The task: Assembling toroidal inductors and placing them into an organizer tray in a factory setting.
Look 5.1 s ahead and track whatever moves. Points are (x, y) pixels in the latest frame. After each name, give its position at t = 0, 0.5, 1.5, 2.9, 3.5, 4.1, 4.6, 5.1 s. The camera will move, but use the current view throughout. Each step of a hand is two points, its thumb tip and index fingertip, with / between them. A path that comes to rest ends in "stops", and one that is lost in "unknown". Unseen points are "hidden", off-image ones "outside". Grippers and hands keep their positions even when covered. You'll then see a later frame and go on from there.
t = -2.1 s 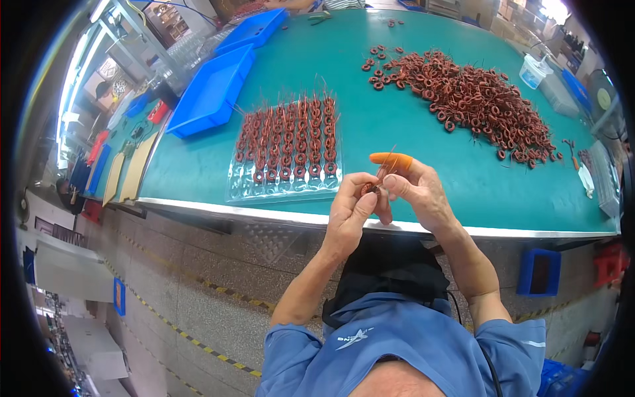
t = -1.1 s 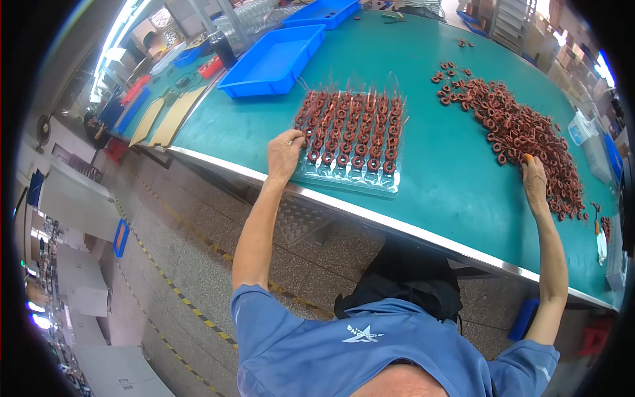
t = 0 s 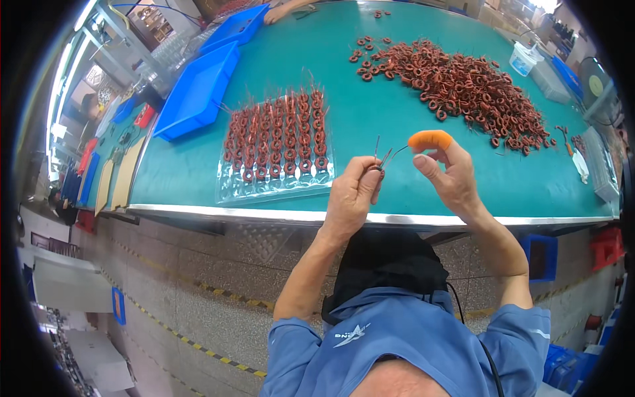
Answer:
copper-wound toroidal inductor: (375, 171) (390, 191) (372, 185) (377, 195) (367, 198) (359, 196) (290, 189) (233, 172)
left hand: (377, 169)/(380, 165) (390, 191)/(395, 191) (377, 184)/(380, 172) (377, 193)/(384, 190) (369, 211)/(368, 191) (365, 202)/(366, 184) (296, 182)/(299, 180) (233, 168)/(232, 166)
right hand: (418, 157)/(419, 142) (401, 169)/(396, 165) (392, 160)/(385, 166) (401, 175)/(396, 176) (383, 182)/(378, 200) (377, 179)/(380, 187) (401, 163)/(397, 145) (482, 121)/(482, 109)

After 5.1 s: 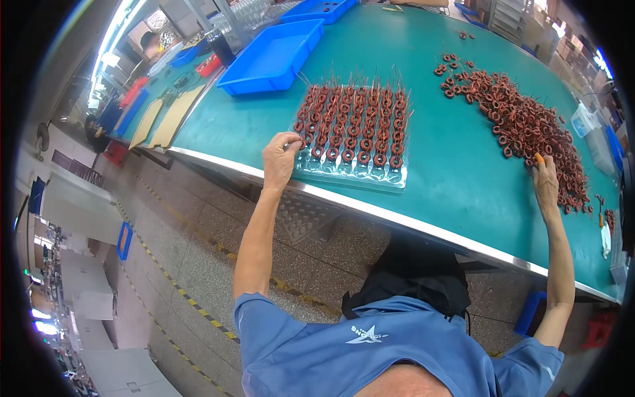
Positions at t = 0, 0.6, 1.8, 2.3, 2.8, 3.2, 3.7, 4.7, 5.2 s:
copper-wound toroidal inductor: hidden (518, 165) (488, 170) (463, 198) (450, 207) (452, 204) (435, 193) (432, 215) (421, 202)
left hand: (299, 140)/(298, 137) (281, 148)/(277, 140) (442, 204)/(446, 194) (470, 197)/(469, 199) (460, 214)/(455, 203) (454, 202)/(458, 189) (445, 192)/(448, 191) (442, 217)/(443, 214) (427, 203)/(432, 191)
right hand: (536, 168)/(539, 157) (524, 169)/(522, 163) (495, 176)/(489, 162) (470, 208)/(471, 186) (470, 197)/(459, 191) (460, 226)/(466, 223) (460, 195)/(456, 193) (458, 204)/(446, 208) (470, 202)/(457, 207)

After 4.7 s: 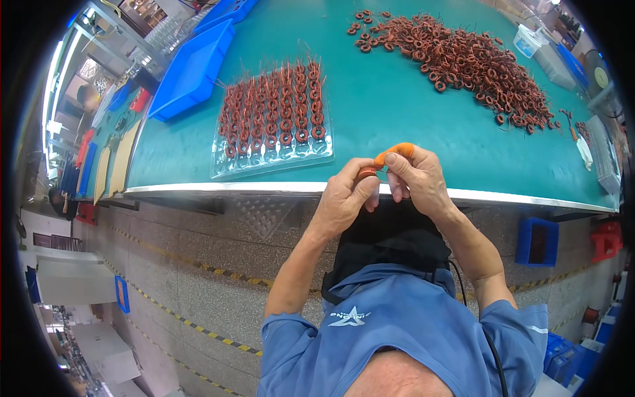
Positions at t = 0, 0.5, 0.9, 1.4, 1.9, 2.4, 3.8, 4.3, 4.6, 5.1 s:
copper-wound toroidal inductor: (366, 174) (349, 164) (375, 178) (369, 181) (359, 182) (214, 146) hidden hidden hidden hidden
copper-wound toroidal inductor: hidden hidden hidden hidden hidden hidden (471, 70) (396, 133) (411, 146) (369, 140)
left hand: (375, 173)/(379, 169) (354, 164)/(358, 150) (373, 186)/(374, 166) (371, 185)/(371, 169) (357, 185)/(361, 179) (212, 144)/(212, 142) (363, 139)/(363, 127) (386, 130)/(395, 122) (407, 148)/(418, 146) (358, 130)/(376, 134)
right hand: (390, 155)/(380, 162) (404, 148)/(393, 157) (387, 158)/(383, 176) (386, 168)/(386, 178) (368, 174)/(358, 165) (450, 111)/(453, 96) (473, 69)/(472, 60) (401, 160)/(402, 138) (423, 125)/(418, 122) (405, 122)/(395, 129)

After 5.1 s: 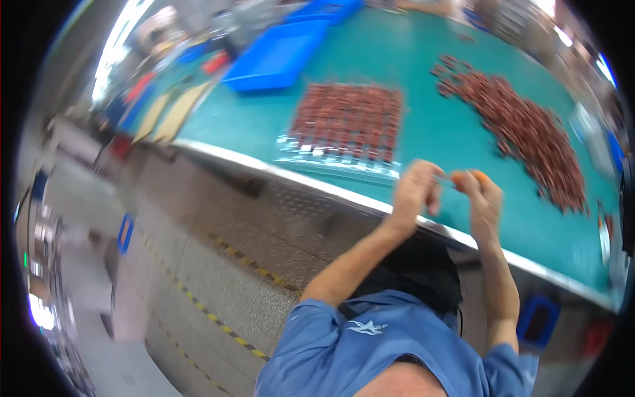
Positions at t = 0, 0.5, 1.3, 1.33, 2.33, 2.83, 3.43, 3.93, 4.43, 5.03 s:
copper-wound toroidal inductor: (435, 179) (424, 182) (419, 209) (418, 213) (419, 216) (428, 216) (426, 213) (284, 141) (288, 144) (293, 145)
left hand: (430, 166)/(443, 175) (436, 188)/(438, 177) (423, 205)/(432, 203) (423, 206)/(433, 205) (414, 227)/(420, 216) (431, 221)/(435, 209) (423, 210)/(425, 211) (282, 138)/(282, 136) (287, 141)/(286, 138) (291, 141)/(290, 138)
right hand: (469, 173)/(458, 176) (461, 183)/(451, 185) (457, 196)/(450, 193) (457, 200)/(452, 196) (433, 210)/(431, 220) (450, 206)/(444, 216) (442, 205)/(436, 193) (479, 215)/(476, 209) stops

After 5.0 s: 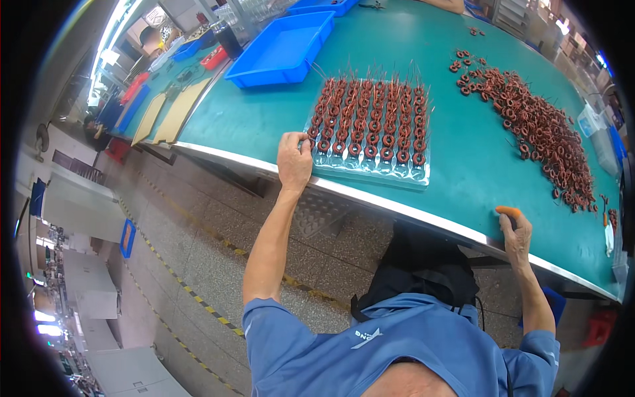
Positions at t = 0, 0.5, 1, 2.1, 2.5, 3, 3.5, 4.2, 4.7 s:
copper-wound toroidal inductor: hidden hidden hidden hidden hidden (519, 136) (537, 120) (514, 155) (509, 162)
left hand: (306, 141)/(304, 138) (304, 137)/(302, 134) (297, 141)/(296, 138) (302, 147)/(301, 143) (296, 145)/(296, 143) (294, 144)/(294, 142) (291, 138)/(291, 134) (518, 155)/(513, 145) (507, 146)/(509, 150)
right hand: (502, 214)/(500, 209) (499, 211)/(496, 205) (485, 229)/(486, 220) (489, 230)/(489, 223) (507, 174)/(511, 153) (520, 132)/(517, 126) (540, 118)/(535, 111) (529, 136)/(522, 128) (518, 149)/(518, 133)

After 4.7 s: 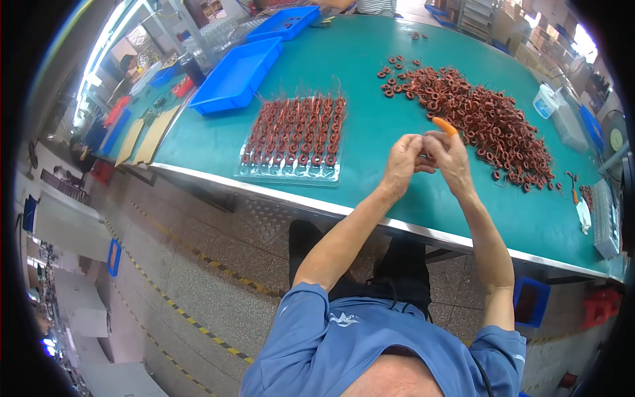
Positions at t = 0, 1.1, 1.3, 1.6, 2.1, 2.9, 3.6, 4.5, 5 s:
copper-wound toroidal inductor: (424, 151) (420, 177) (411, 169) (413, 169) (408, 171) (388, 167) (377, 179) (376, 190) (382, 199)
left hand: (417, 136)/(425, 140) (419, 160)/(423, 177) (419, 165)/(420, 174) (420, 166)/(420, 170) (413, 170)/(410, 156) (394, 161)/(397, 165) (384, 181)/(387, 175) (383, 188)/(386, 191) (391, 202)/(397, 198)
right hand: (429, 136)/(433, 122) (429, 166)/(431, 154) (430, 162)/(428, 152) (436, 158)/(426, 155) (426, 175)/(432, 175) (428, 170)/(420, 165) (426, 171)/(412, 173) (421, 176)/(410, 179) (423, 173)/(415, 167)

